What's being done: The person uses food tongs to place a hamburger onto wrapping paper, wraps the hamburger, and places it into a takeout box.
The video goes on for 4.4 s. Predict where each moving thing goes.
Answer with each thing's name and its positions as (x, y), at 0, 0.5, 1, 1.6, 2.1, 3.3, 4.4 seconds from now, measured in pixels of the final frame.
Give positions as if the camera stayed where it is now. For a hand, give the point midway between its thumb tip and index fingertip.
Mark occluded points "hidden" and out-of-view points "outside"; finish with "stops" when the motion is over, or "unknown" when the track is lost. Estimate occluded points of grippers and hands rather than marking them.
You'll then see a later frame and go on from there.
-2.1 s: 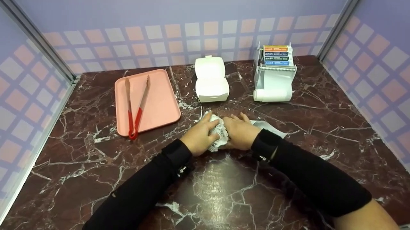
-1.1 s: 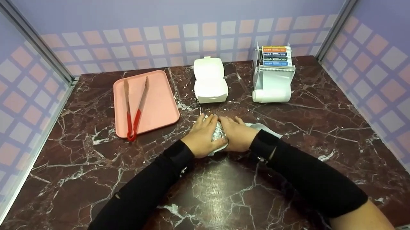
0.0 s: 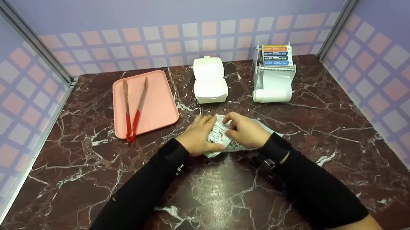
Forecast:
left hand: (219, 129) (220, 134) (223, 137) (221, 135) (214, 130) (210, 131) (210, 132)
right hand: (222, 126) (223, 126) (224, 127) (230, 122) (247, 117) (247, 104) (222, 110)

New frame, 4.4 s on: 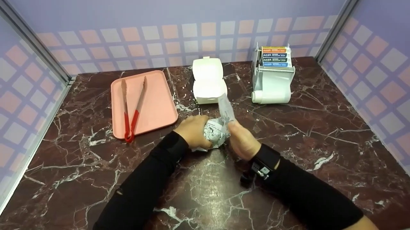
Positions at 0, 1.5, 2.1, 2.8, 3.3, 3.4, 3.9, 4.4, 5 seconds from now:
hamburger wrapped in printed white paper: (215, 132) (204, 132) (203, 132) (202, 135) (202, 136) (202, 136) (200, 137) (199, 136) (204, 133)
left hand: (209, 132) (193, 123) (189, 130) (190, 130) (195, 124) (196, 124) (195, 122) (193, 122) (201, 122)
right hand: (222, 110) (203, 135) (203, 129) (202, 129) (201, 130) (201, 130) (195, 131) stops

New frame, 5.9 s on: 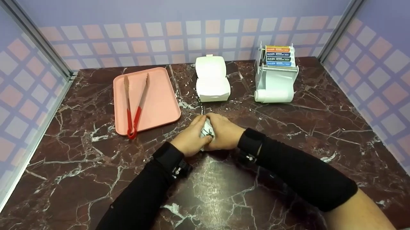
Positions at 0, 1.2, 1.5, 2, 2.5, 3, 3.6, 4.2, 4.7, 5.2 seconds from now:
hamburger wrapped in printed white paper: (207, 132) (211, 132) (213, 132) (215, 132) (220, 132) stops
yellow label sticker: hidden hidden hidden hidden hidden (284, 52) (284, 52) (284, 52) (284, 52) (275, 66)
left hand: (206, 123) (208, 127) (211, 131) stops
right hand: (203, 129) (210, 128) (211, 128) (213, 127) (281, 80) (286, 82) (284, 89) (284, 91) (274, 69) (275, 65)

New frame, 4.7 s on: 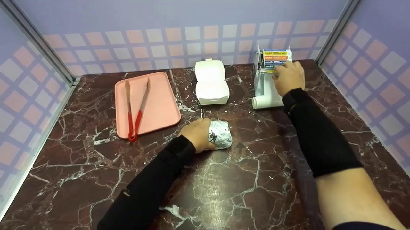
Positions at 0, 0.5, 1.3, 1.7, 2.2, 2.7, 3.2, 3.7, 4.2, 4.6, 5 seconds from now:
hamburger wrapped in printed white paper: (219, 135) (218, 135) (218, 134) (219, 134) (219, 134) (221, 134) (216, 136) (215, 138) (211, 140) (212, 140) (210, 149)
yellow label sticker: (270, 71) (266, 70) (269, 69) (273, 67) (267, 70) (232, 103) (210, 115) (207, 118) (202, 131) (199, 124) (197, 124)
right hand: (272, 72) (273, 69) (278, 65) (281, 63) (270, 70) (230, 102) (214, 114) (213, 110) (202, 122) (203, 118) (200, 127)

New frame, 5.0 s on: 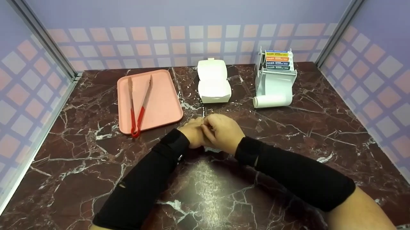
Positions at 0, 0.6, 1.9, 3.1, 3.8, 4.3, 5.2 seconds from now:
hamburger wrapped in printed white paper: (213, 146) (214, 136) (214, 135) (214, 135) (214, 140) stops
yellow label sticker: (210, 116) (209, 115) (201, 131) (198, 138) (206, 137) (208, 137) (211, 135)
left hand: (214, 134) (216, 130) (211, 128) (197, 128) (196, 140) (199, 142) (201, 138)
right hand: (203, 124) (208, 116) (202, 132) (205, 137) (202, 131) (206, 133) (207, 133)

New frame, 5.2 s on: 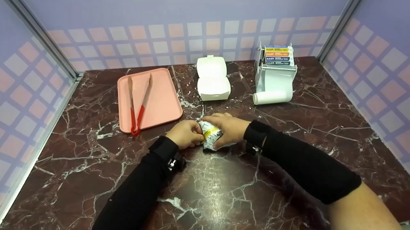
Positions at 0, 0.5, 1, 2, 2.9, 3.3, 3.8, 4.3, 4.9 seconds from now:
hamburger wrapped in printed white paper: (212, 135) (212, 134) (211, 133) (216, 129) (259, 119) stops
white clamshell takeout box: (213, 79) (213, 79) (213, 79) (213, 79) (213, 79) (211, 82) (213, 94) (214, 105) (213, 108)
yellow label sticker: (210, 132) (211, 131) (210, 131) (216, 128) (258, 116) stops
left hand: (200, 136) (200, 129) (204, 126) (191, 114) (205, 95) (207, 100) (206, 116) (205, 132) (205, 127)
right hand: (206, 131) (206, 130) (207, 129) (213, 128) (254, 116) stops

